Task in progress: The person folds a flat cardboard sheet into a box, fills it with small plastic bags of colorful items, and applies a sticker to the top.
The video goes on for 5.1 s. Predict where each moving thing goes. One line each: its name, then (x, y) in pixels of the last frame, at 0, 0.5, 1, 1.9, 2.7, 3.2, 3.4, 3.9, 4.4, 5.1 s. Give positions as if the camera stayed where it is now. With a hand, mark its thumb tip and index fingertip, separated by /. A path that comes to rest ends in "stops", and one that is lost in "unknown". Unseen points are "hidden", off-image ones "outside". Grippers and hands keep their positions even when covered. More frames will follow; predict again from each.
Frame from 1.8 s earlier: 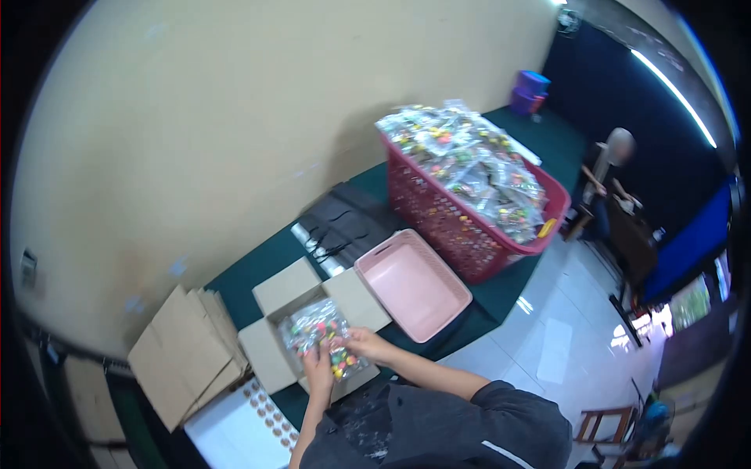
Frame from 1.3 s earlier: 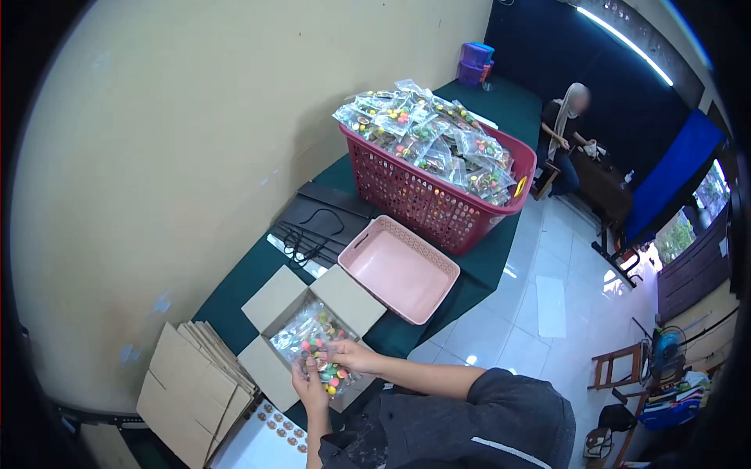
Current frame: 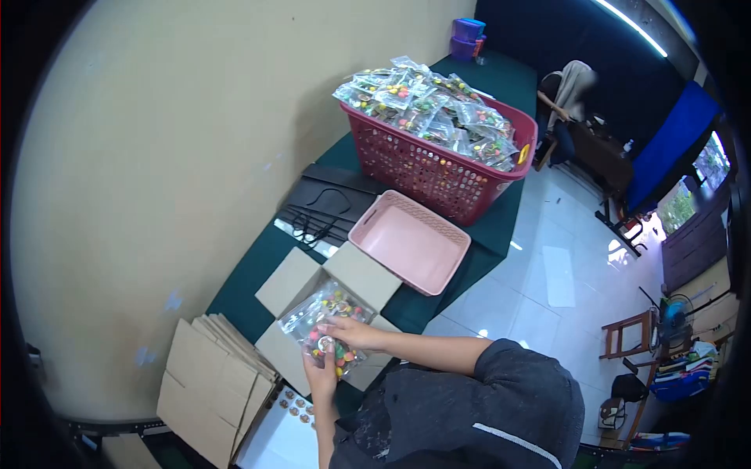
clear bag of colorful items: (323, 335) (322, 334) (337, 350) (319, 342) (338, 327) (327, 316) stops
clear bag of colorful items: hidden hidden hidden hidden hidden hidden hidden (484, 109) (473, 94) (385, 259)
left hand: (336, 347)/(317, 335) (312, 342)/(313, 333) (334, 346)/(315, 332) (321, 347)/(315, 331) (349, 362)/(322, 342) (323, 332)/(301, 329) (343, 336)/(315, 323) (350, 330)/(346, 317) (361, 288)/(357, 279) (385, 268)/(379, 263)
right hand: (322, 332)/(314, 329) (325, 333)/(315, 323) (327, 325)/(324, 330) (316, 341)/(309, 319) (344, 289)/(336, 291) (354, 299)/(354, 275) (388, 276)/(381, 269) (497, 123)/(493, 121) (488, 105)/(483, 97) (403, 250)/(395, 229)

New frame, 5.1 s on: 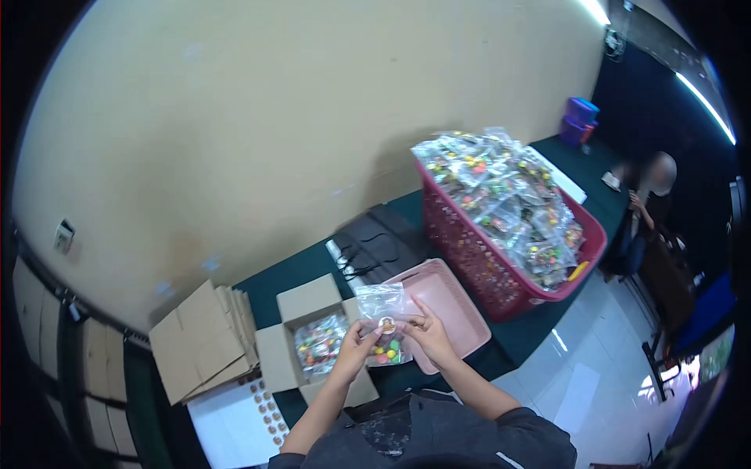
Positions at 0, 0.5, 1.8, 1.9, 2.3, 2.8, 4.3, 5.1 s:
clear bag of colorful items: (385, 325) (206, 375) (181, 372) (186, 373) (188, 360) (197, 356) (153, 366) (212, 376)
left hand: (379, 332)/(379, 325) (301, 355)/(308, 351) (317, 366)/(310, 362) (320, 369)/(313, 364) (320, 368)/(315, 358) (310, 362)/(314, 362) (308, 367)/(309, 359) (315, 370)/(320, 363)
right hand: (403, 324)/(410, 302) (319, 355)/(316, 358) (318, 356)/(316, 359) (320, 355)/(318, 359) (323, 350)/(321, 354) (319, 355)/(319, 357) (322, 346)/(323, 342) (326, 366)/(328, 344)

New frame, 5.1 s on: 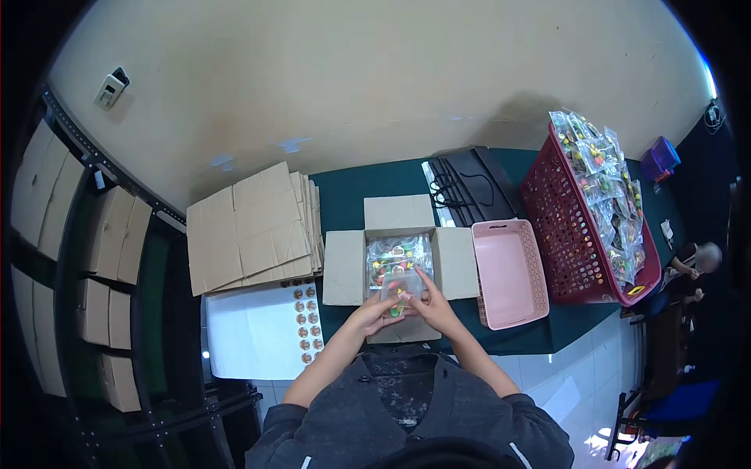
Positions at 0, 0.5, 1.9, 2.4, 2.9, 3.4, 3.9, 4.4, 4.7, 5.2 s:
cardboard box: (401, 265) (401, 265) (401, 265) (401, 267) (406, 269) (403, 264) (380, 299) (380, 306) (382, 306) (391, 298)
clear bag of colorful items: (400, 293) (412, 285) (389, 287) (397, 284) (402, 266) stops
left hand: (399, 293)/(399, 286) (398, 291)/(397, 277) (373, 275)/(372, 270) (330, 278)/(322, 267) (362, 310)/(361, 283) (377, 298)/(370, 275) (349, 285)/(359, 262) (391, 308)/(393, 269) (391, 307)/(399, 267) (410, 298)/(416, 272)
right hand: (415, 292)/(419, 269) (433, 275)/(421, 267) (407, 297)/(405, 288) (419, 287)/(429, 260) (444, 267)/(442, 262) (481, 263)/(485, 254) (380, 339)/(378, 326) (449, 282)/(456, 269) (441, 282)/(444, 276) (423, 280)/(420, 260)

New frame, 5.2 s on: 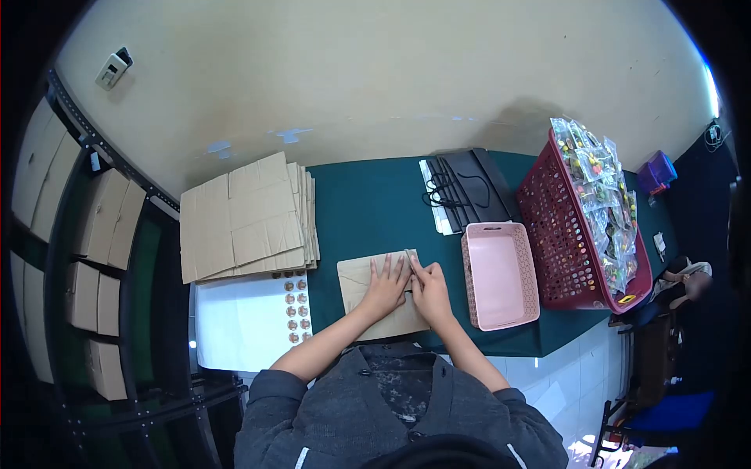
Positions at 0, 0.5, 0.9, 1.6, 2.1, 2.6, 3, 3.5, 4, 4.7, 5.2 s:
cardboard box: (384, 294) (389, 291) (388, 289) (385, 292) (382, 293) (374, 291) (373, 291) (372, 285) stops
left hand: (402, 295)/(410, 269) (400, 284)/(417, 266) (395, 279)/(422, 269) (387, 265)/(408, 241) (396, 269)/(403, 259) (385, 296)/(393, 278) (370, 340)/(363, 291) (372, 329)/(355, 282) (297, 307)/(281, 292) (296, 326)/(288, 311) (298, 327)/(288, 310)
right hand: (416, 278)/(415, 257) (438, 263)/(438, 246) (431, 270)/(431, 250) (422, 294)/(417, 272) (392, 294)/(401, 272) (391, 306)/(395, 302) (399, 260)/(409, 243) (388, 264)/(397, 248) (329, 265)/(321, 256) (290, 297)/(286, 292) (284, 293)/(286, 290)

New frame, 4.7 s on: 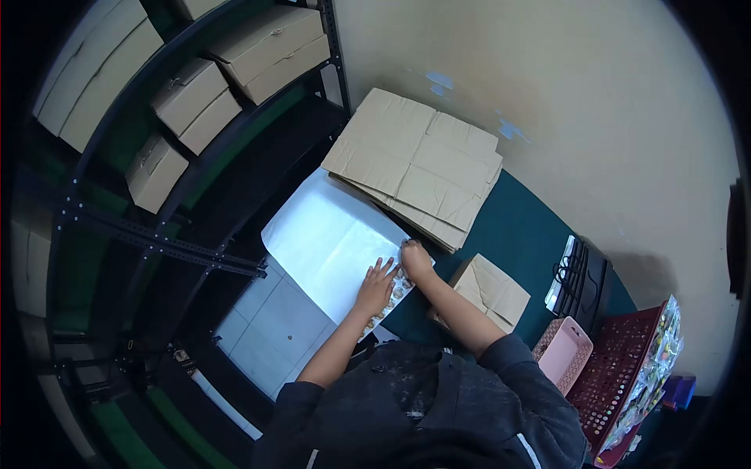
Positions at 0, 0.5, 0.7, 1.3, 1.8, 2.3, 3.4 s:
round brown sticker: hidden hidden (413, 254) (486, 309) (517, 313) (503, 311) (490, 306)
left hand: (393, 284)/(397, 267) (394, 287)/(398, 267) (395, 282)/(401, 262) (487, 296)/(487, 289) (511, 312)/(519, 287) (502, 298)/(496, 254) (474, 321)/(488, 312)
right hand: (406, 257)/(405, 249) (406, 250)/(408, 248) (412, 254)/(416, 251) (492, 328)/(495, 321) (515, 323)/(518, 312) (506, 314)/(506, 314) (495, 310)/(515, 305)

